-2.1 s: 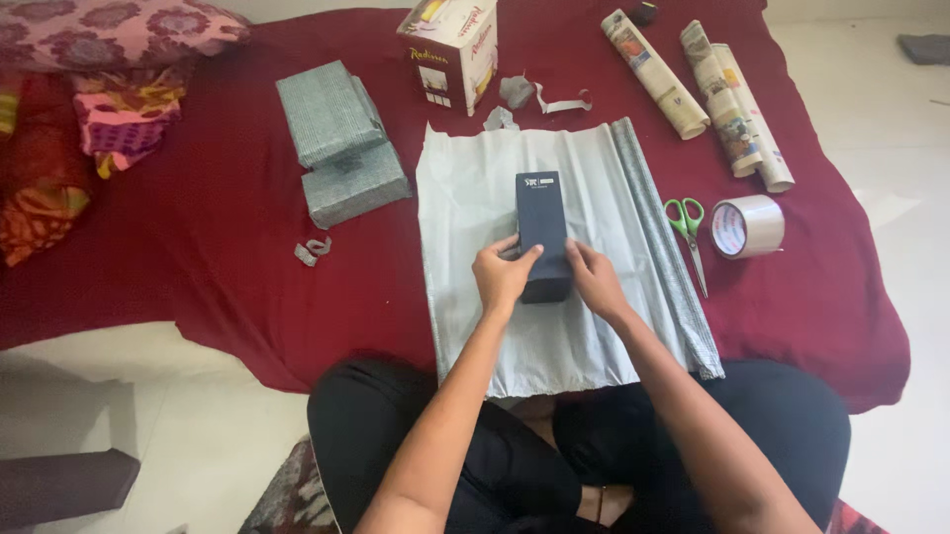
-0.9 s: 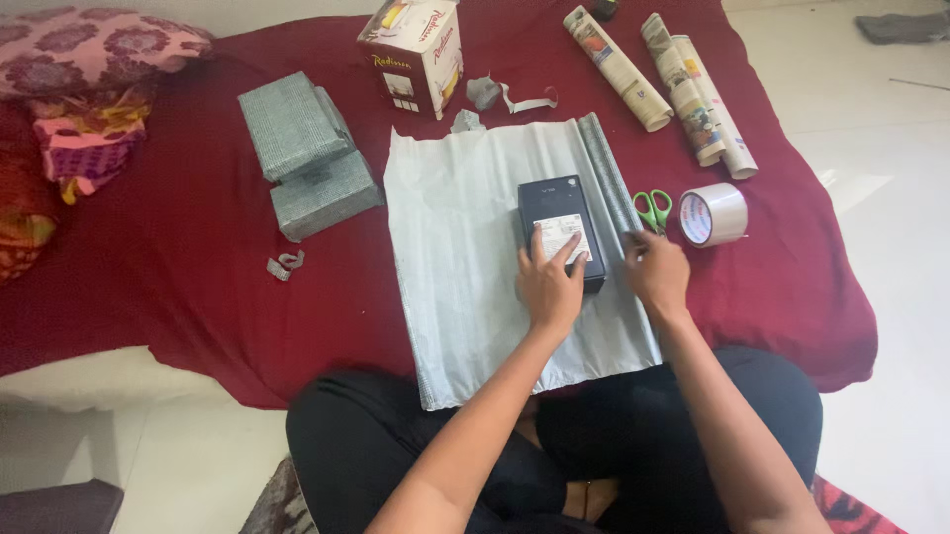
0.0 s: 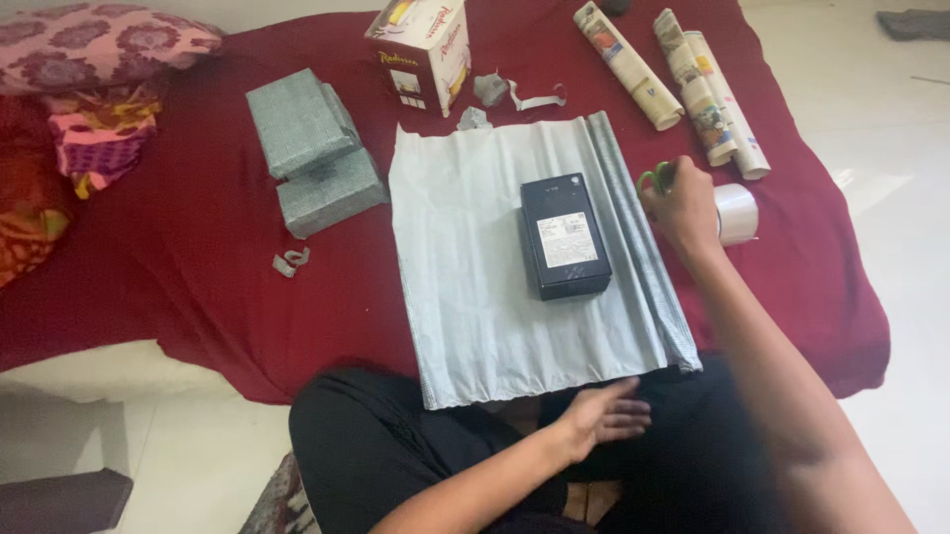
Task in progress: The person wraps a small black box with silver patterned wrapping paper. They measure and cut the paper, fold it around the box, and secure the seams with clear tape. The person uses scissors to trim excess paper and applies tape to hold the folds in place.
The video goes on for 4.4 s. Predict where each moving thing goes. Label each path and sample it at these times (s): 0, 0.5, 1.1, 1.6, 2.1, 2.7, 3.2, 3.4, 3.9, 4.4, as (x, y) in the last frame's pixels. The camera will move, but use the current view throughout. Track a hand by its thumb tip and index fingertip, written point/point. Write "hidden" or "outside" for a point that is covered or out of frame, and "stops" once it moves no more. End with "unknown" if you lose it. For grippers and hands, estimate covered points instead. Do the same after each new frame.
silver wrapping paper sheet: (517, 260) (512, 264) (510, 261) (512, 265) (533, 267) (581, 235) (546, 252) (518, 267) (508, 262) (508, 262)
green-handled scissors: (658, 181) (658, 315) (651, 311) (694, 398) (699, 438) (686, 406) (678, 405) (674, 403) stops
roll of clear tape: (736, 214) (736, 214) (736, 214) (736, 214) (736, 214) (736, 214) (736, 214) (736, 214) (736, 214) (717, 209)
left hand: (632, 383)/(637, 398) (613, 361)/(622, 362) (612, 361)/(619, 363) (623, 360)/(628, 363) (622, 356)/(628, 362) (618, 357)/(650, 370) (515, 328)/(567, 321) (439, 325)/(423, 286) (501, 255)/(473, 240) (721, 203)/(705, 214)
right hand: (650, 190)/(666, 179) (656, 348)/(645, 330) (629, 336)/(654, 329) (713, 413)/(704, 432) (711, 441)/(707, 485) (689, 405)/(685, 442) (681, 404)/(677, 442) (676, 403)/(675, 441) (672, 402)/(674, 441) (664, 403)/(667, 443)

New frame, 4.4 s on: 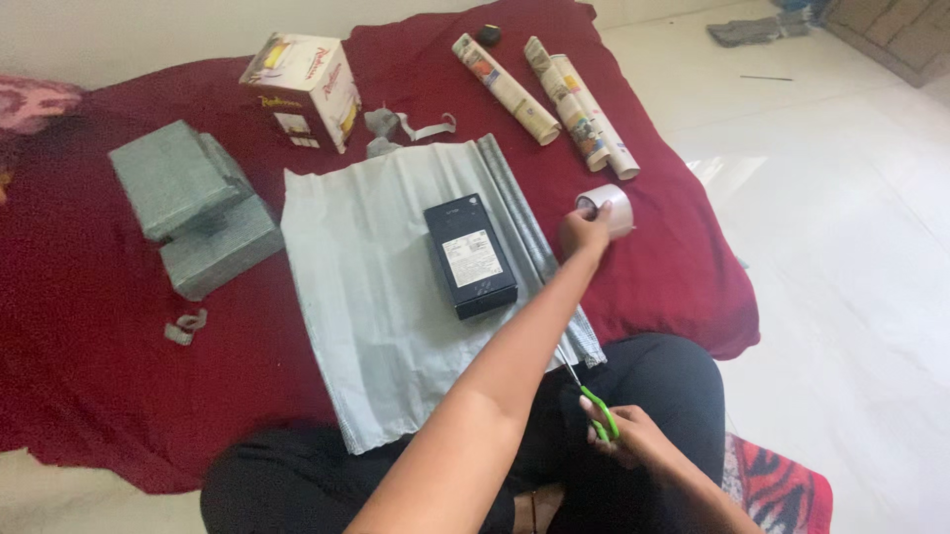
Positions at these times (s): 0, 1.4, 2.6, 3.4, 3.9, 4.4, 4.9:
green-handled scissors: (588, 396) (589, 394) (579, 393) (567, 372) (560, 359) (556, 346) (553, 334)
roll of clear tape: (606, 211) (334, 306) stops
left hand: (610, 204)/(600, 214) (390, 327)/(412, 347) (549, 378)/(554, 381) stops
right hand: (587, 400)/(596, 438) (591, 400)/(594, 437) (581, 404)/(588, 438) (569, 380)/(578, 411) (564, 373)/(570, 400) (559, 355)/(565, 384) (555, 346)/(562, 373)

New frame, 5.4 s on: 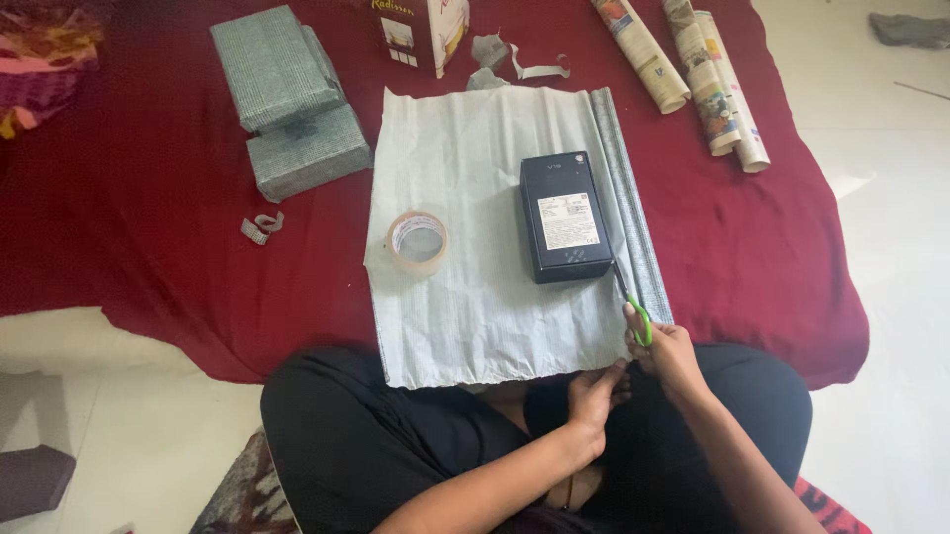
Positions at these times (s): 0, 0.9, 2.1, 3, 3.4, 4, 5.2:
green-handled scissors: (631, 303) (624, 288) (619, 259) (616, 241) (615, 228) (610, 215) (605, 190)
right hand: (631, 309)/(631, 341) (623, 294)/(625, 325) (613, 266)/(618, 295) (614, 249)/(615, 273) (611, 234)/(618, 260) (609, 221)/(617, 250) (604, 192)/(609, 224)

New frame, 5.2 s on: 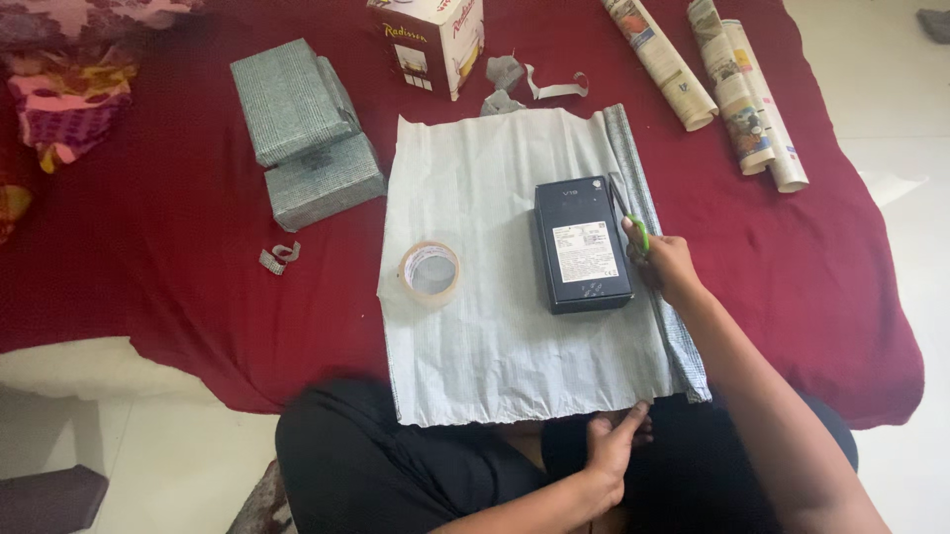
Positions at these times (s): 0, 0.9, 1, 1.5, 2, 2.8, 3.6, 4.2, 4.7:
green-handled scissors: (631, 220) (629, 215) (625, 211) (620, 194) (615, 175) (609, 136) (606, 130) (691, 205) (710, 236)
right hand: (629, 222)/(635, 255) (628, 213)/(634, 250) (625, 206)/(631, 242) (617, 195)/(626, 227) (614, 174)/(620, 201) (615, 133)/(621, 160) (605, 134)/(605, 160) (701, 221)/(713, 238) (676, 273)/(691, 269)

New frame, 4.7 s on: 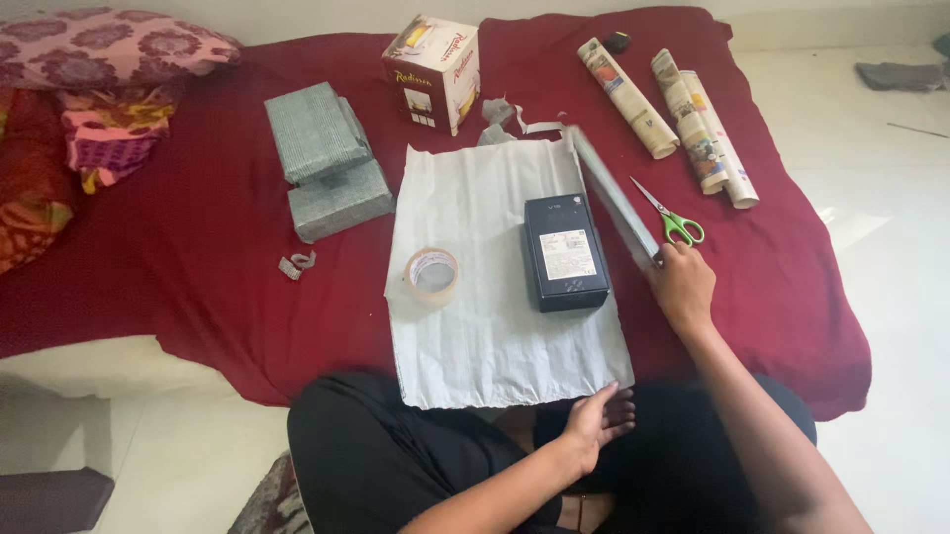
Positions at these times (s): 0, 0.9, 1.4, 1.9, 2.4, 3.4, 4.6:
small black box: (566, 252) (566, 252) (566, 252) (566, 252) (566, 252) (565, 250) (497, 245)
roll of clear tape: (432, 276) (432, 276) (438, 278) (438, 272) (590, 243) (707, 286) (707, 286)
roll of silver wrapping paper: (623, 215) (754, 208) (736, 211) stops
left hand: (613, 386)/(628, 396) (534, 319)/(549, 324) (469, 297)/(440, 272) (454, 284)/(446, 277) (533, 305)/(492, 252) (453, 306)/(426, 281) (459, 313)/(427, 280)
right hand: (648, 264)/(660, 261) (761, 247)/(766, 233) (581, 263)/(591, 244) (466, 318)/(459, 265) (602, 290)/(602, 263) (524, 313)/(574, 252) (539, 275)/(500, 277)

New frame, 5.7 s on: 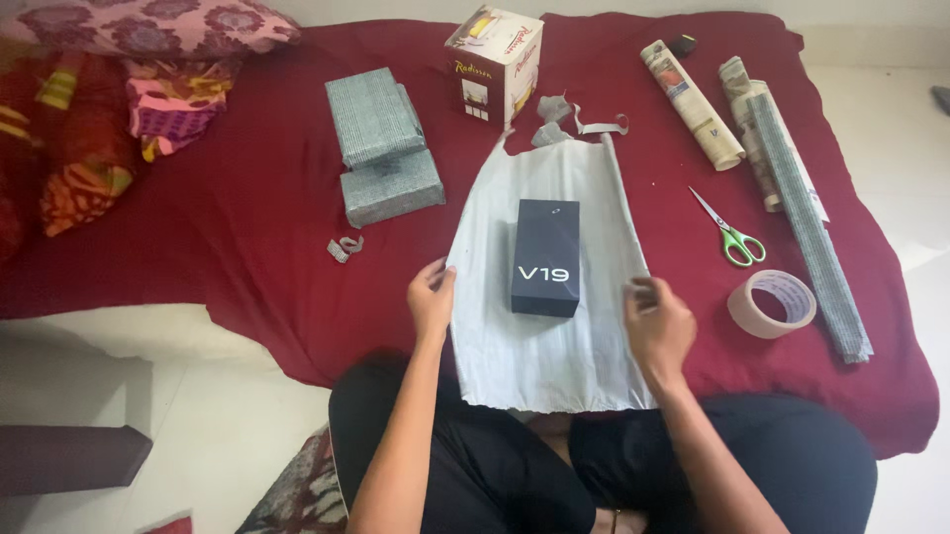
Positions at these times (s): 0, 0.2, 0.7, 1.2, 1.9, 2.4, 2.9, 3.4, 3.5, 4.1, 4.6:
silver wrapping paper sheet: (546, 274) (549, 278) (559, 274) (560, 276) (559, 276) (575, 273) (552, 266) stops
left hand: (451, 268)/(444, 258) (462, 262)/(461, 260) (455, 264)/(463, 271) (467, 260)/(470, 257) (530, 252)/(531, 253) (482, 246)/(490, 237) (524, 237)/(512, 225) (550, 251)/(539, 226) (539, 260)/(542, 224) (555, 210)/(544, 215) (575, 158)/(562, 160)
right hand: (626, 291)/(637, 282) (605, 296)/(625, 283) (509, 307)/(558, 264) (633, 278)/(652, 258) (552, 265)/(559, 271) (629, 243)/(603, 240) (590, 217)/(575, 217) (579, 218)/(585, 197) (564, 223)/(570, 200) (538, 258)/(567, 221) (526, 266)/(562, 223)

